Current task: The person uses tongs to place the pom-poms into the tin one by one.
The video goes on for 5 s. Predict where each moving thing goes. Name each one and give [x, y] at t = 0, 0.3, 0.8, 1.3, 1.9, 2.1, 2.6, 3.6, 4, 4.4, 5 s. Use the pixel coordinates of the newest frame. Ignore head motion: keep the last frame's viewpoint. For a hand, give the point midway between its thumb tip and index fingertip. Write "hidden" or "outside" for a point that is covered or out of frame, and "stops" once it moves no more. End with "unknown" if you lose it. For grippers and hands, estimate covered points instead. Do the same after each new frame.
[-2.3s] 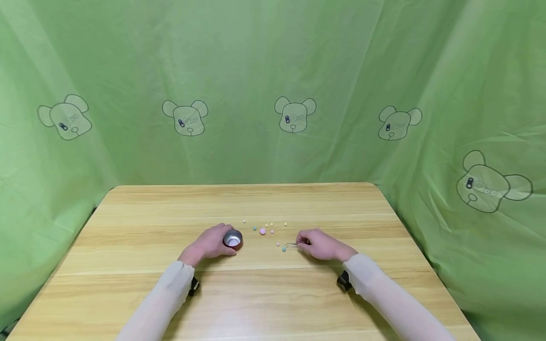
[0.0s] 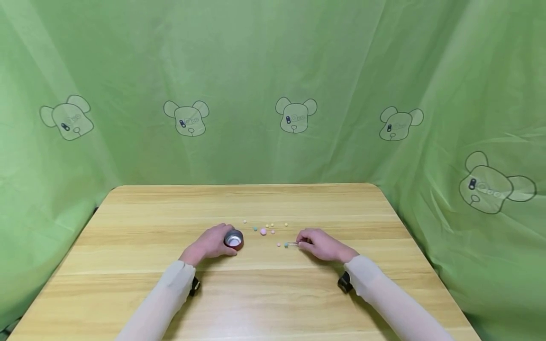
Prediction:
metal tweezer tongs: [299, 243] [296, 240] [286, 233] [273, 230] [259, 230] [254, 231] [249, 234] [247, 234] [248, 233] [248, 233] [266, 231]
teal pom-pom: [287, 245] [284, 242] [273, 234] [260, 230] [246, 231] [241, 232] [237, 236] [235, 237] [235, 236] [235, 242] [235, 242]
right hand: [310, 243] [307, 240] [298, 232] [286, 229] [271, 229] [268, 230] [263, 232] [261, 232] [261, 231] [261, 232] [280, 231]

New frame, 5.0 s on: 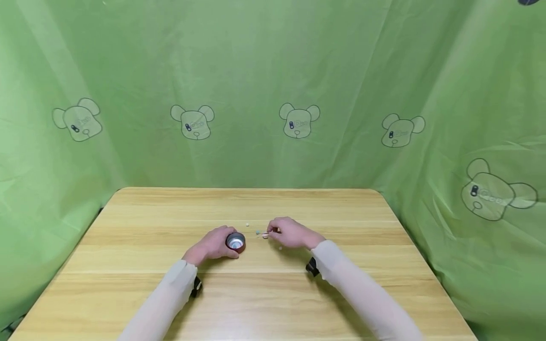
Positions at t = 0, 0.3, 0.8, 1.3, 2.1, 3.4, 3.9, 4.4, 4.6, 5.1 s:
metal tweezer tongs: [268, 234] [282, 237] [292, 243] [293, 244] [293, 247] [295, 246] [295, 246] [295, 243] [293, 240] [287, 236]
small pink pom-pom: [280, 248] [280, 248] [280, 248] [280, 248] [283, 249] [284, 249] [285, 248] [284, 245] [282, 242] [276, 237]
right hand: [282, 234] [295, 238] [304, 243] [306, 245] [306, 247] [308, 246] [307, 246] [307, 243] [305, 240] [300, 235]

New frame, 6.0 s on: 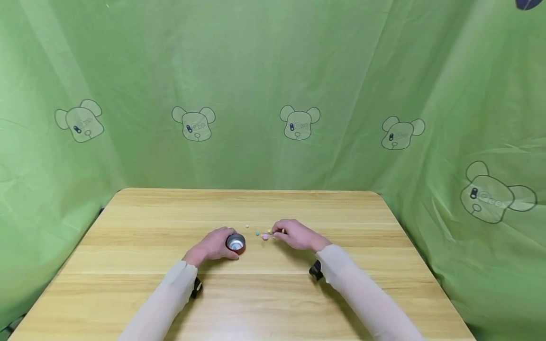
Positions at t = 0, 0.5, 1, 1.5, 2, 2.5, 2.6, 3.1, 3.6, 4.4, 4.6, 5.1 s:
metal tweezer tongs: [274, 234] [263, 235] [256, 236] [252, 237] [251, 238] [265, 230] [269, 228] [282, 228] [286, 232] stops
small pink pom-pom: [263, 236] [251, 237] [244, 237] [240, 239] [238, 244] stops
right hand: [286, 234] [276, 234] [269, 235] [264, 237] [264, 237] [278, 230] [282, 228] [295, 229] [299, 233] stops

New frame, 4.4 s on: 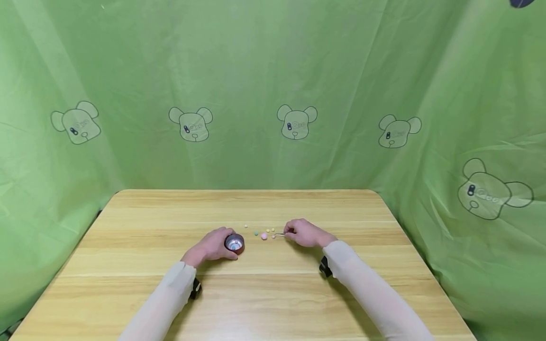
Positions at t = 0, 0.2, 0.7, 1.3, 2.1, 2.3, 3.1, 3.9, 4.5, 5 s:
metal tweezer tongs: [285, 234] [285, 234] [284, 235] [287, 233] [288, 234] [288, 234] [288, 233] [282, 229] [275, 228] [266, 229]
small pink pom-pom: [274, 237] [274, 237] [275, 238] [276, 238] [277, 238] [278, 236] [277, 235] [271, 233] [264, 231] [255, 231]
right hand: [298, 234] [297, 234] [297, 236] [300, 234] [301, 235] [301, 235] [300, 233] [295, 230] [288, 228] [279, 229]

